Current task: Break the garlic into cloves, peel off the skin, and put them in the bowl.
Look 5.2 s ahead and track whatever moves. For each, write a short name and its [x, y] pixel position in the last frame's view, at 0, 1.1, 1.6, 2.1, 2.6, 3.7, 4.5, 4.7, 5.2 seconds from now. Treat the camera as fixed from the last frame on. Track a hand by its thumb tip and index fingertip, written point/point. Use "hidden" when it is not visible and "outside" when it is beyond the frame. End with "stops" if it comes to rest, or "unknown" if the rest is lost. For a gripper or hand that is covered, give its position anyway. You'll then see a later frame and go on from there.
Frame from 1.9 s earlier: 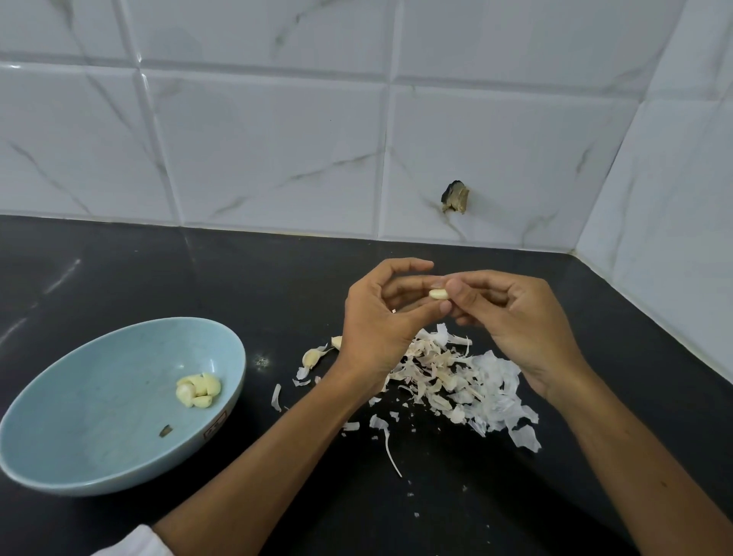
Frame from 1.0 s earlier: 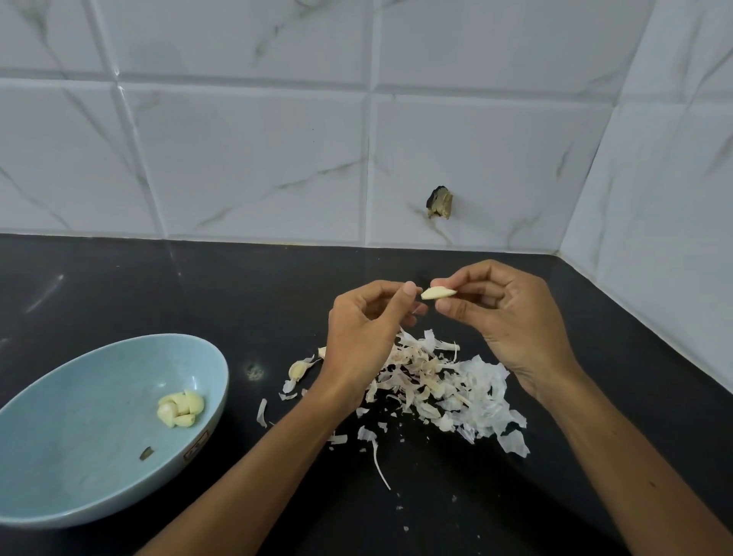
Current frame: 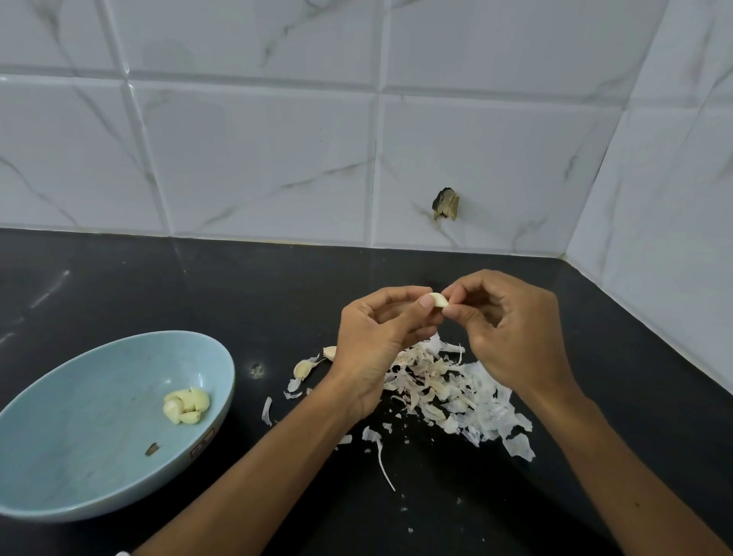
pale yellow peeled garlic clove: [438, 300] [436, 297] [437, 299] [416, 315] [285, 335] [199, 380] stops
garlic clove with thin stem: [332, 353] [332, 353] [332, 353] [332, 353] [332, 353] [332, 353] [367, 299] [381, 278] [381, 269]
left hand: [431, 304]/[429, 296] [429, 307]/[427, 285] [412, 298]/[424, 284] [400, 317]/[407, 310] [223, 303]/[227, 303] [231, 311]/[234, 307] [346, 263]/[358, 256] [364, 271]/[376, 268] [379, 273]/[378, 258]
right hand: [443, 307]/[447, 304] [438, 312]/[437, 284] [440, 311]/[437, 288] [422, 320]/[421, 306] [292, 336]/[288, 325] [321, 318]/[314, 314] [366, 297]/[360, 295] [389, 274]/[377, 269] [379, 275]/[381, 266]

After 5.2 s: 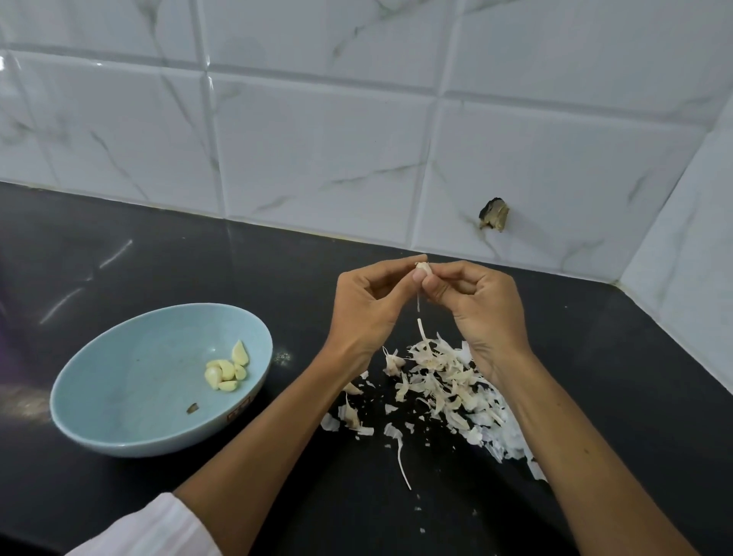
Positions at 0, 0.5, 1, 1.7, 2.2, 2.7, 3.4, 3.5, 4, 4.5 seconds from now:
garlic clove with thin stem: [423, 271] [425, 276] [432, 268] [413, 294] [427, 333] [438, 314] [453, 288] [447, 287] [449, 297] [457, 296]
left hand: [420, 274]/[420, 259] [421, 283]/[423, 269] [396, 267]/[401, 262] [408, 281]/[413, 282] [401, 266]/[415, 277] [401, 261]/[414, 271] [438, 291]/[452, 281] [439, 290]/[450, 278] [443, 292]/[456, 292] [450, 294]/[466, 292]
right hand: [420, 277]/[422, 267] [424, 276]/[429, 266] [438, 264]/[427, 258] [421, 289]/[416, 284] [426, 336]/[430, 338] [463, 450]/[450, 454] [458, 294]/[451, 282] [452, 294]/[444, 287] [460, 292]/[461, 275] [471, 281]/[472, 280]

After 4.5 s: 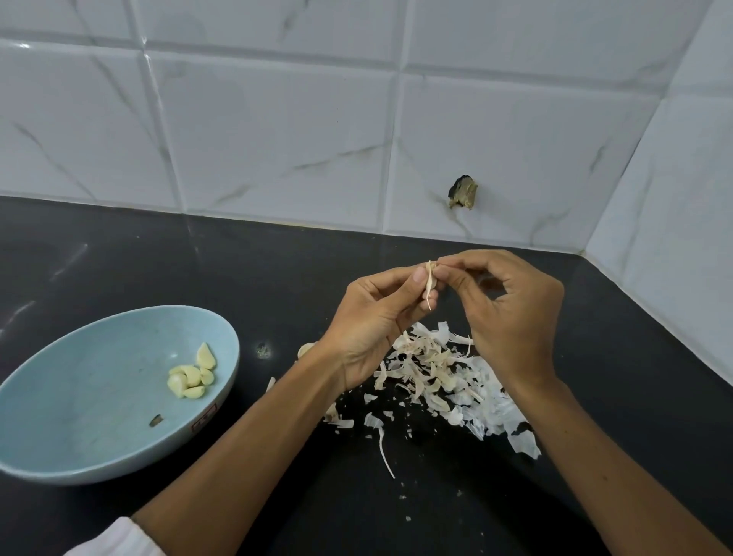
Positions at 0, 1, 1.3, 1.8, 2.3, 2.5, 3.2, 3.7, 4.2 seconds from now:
garlic clove with thin stem: [429, 277] [410, 269] [425, 282] [428, 285] [416, 273] [404, 266] [389, 260] [430, 278] [436, 282]
left hand: [423, 277]/[439, 272] [408, 264]/[408, 263] [426, 281]/[423, 284] [437, 290]/[435, 271] [414, 272]/[417, 264] [400, 263]/[406, 258] [383, 255]/[388, 255] [430, 286]/[422, 278] [433, 292]/[431, 275]
right hand: [442, 262]/[443, 260] [436, 346]/[440, 341] [448, 286]/[441, 261] [432, 281]/[436, 283] [419, 311]/[416, 313] [412, 301]/[419, 291] [413, 337]/[420, 327] [438, 273]/[430, 262] [441, 275]/[446, 275]

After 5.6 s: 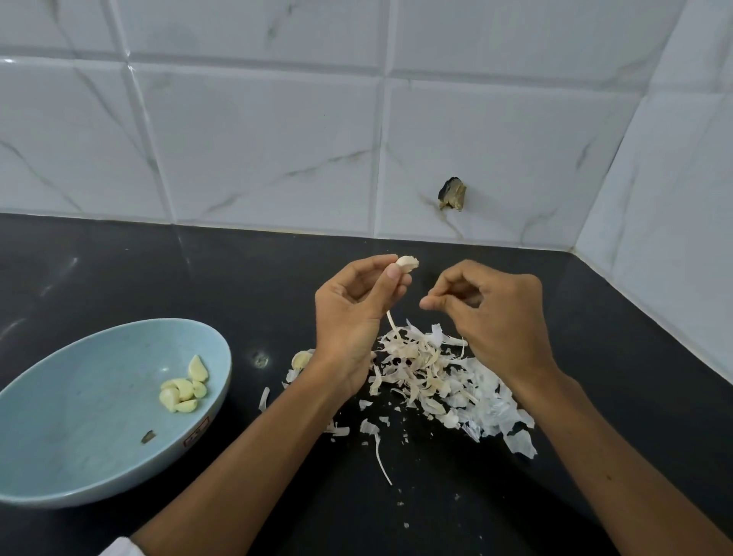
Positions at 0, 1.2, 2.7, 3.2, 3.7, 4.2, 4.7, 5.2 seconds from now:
garlic clove with thin stem: [407, 264] [425, 279] [448, 309] [429, 341] [453, 297] [457, 289] [445, 303] [455, 304]
left hand: [397, 275]/[396, 262] [413, 282]/[417, 279] [422, 302]/[424, 315] [389, 285]/[397, 296] [432, 308]/[430, 300] [439, 311]/[431, 297] [441, 315]/[440, 319] [445, 313]/[448, 322]
right hand: [427, 295]/[434, 292] [437, 269]/[427, 269] [443, 293]/[429, 305] [431, 324]/[414, 330] [459, 299]/[443, 289] [465, 291]/[452, 279] [450, 303]/[438, 297] [457, 299]/[443, 293]

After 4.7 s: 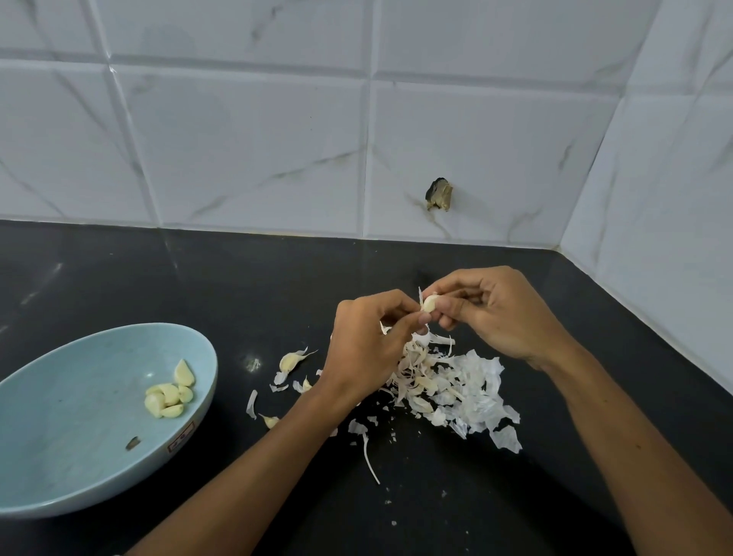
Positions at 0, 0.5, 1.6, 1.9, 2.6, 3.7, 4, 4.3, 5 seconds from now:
garlic clove with thin stem: [431, 303] [440, 303] [451, 290] [456, 281] [432, 286] [406, 282] [403, 282] [404, 285] [407, 279]
left hand: [426, 314]/[426, 318] [431, 313]/[434, 321] [398, 305]/[415, 292] [434, 336]/[422, 337] [417, 295]/[417, 280] [400, 284]/[403, 278] [398, 284]/[400, 281] [397, 290]/[399, 292] [396, 281]/[403, 282]
right hand: [436, 302]/[424, 296] [442, 299]/[428, 293] [441, 298]/[444, 280] [449, 287]/[450, 272] [437, 297]/[433, 280] [421, 282]/[414, 268] [419, 282]/[411, 276] [419, 283]/[415, 285] [424, 281]/[417, 273]

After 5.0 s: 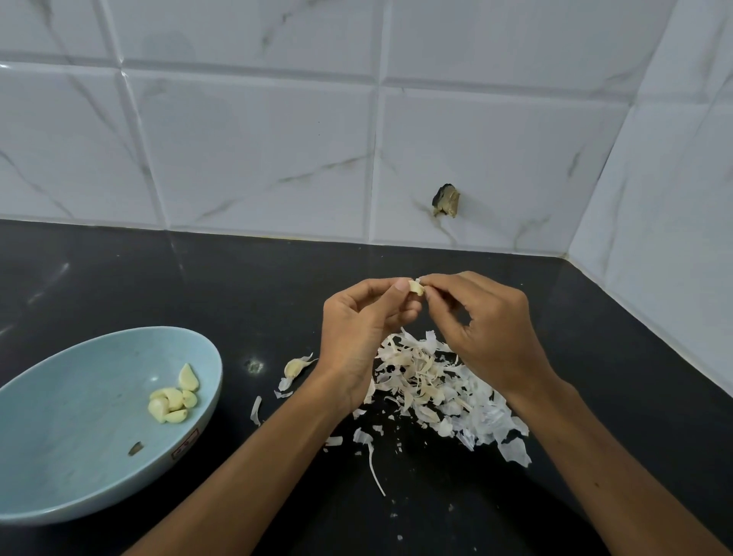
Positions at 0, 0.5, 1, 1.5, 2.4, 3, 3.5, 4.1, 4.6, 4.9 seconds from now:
garlic clove with thin stem: [415, 287] [414, 288] [423, 304] [427, 313] [419, 306] [420, 312] [436, 311] [427, 298] [413, 286] [415, 287]
left hand: [404, 288]/[411, 289] [403, 288]/[408, 287] [410, 301]/[420, 300] [415, 309]/[427, 312] [442, 313]/[435, 297] [430, 313]/[434, 294] [438, 322]/[430, 271] [423, 306]/[430, 279] [410, 299]/[419, 279] [410, 298]/[422, 280]
right hand: [432, 289]/[425, 280] [430, 289]/[423, 281] [440, 295]/[438, 310] [441, 299]/[438, 312] [443, 300]/[431, 306] [440, 299]/[432, 308] [456, 282]/[449, 289] [472, 269]/[469, 271] [452, 290]/[443, 289] [453, 281]/[440, 270]

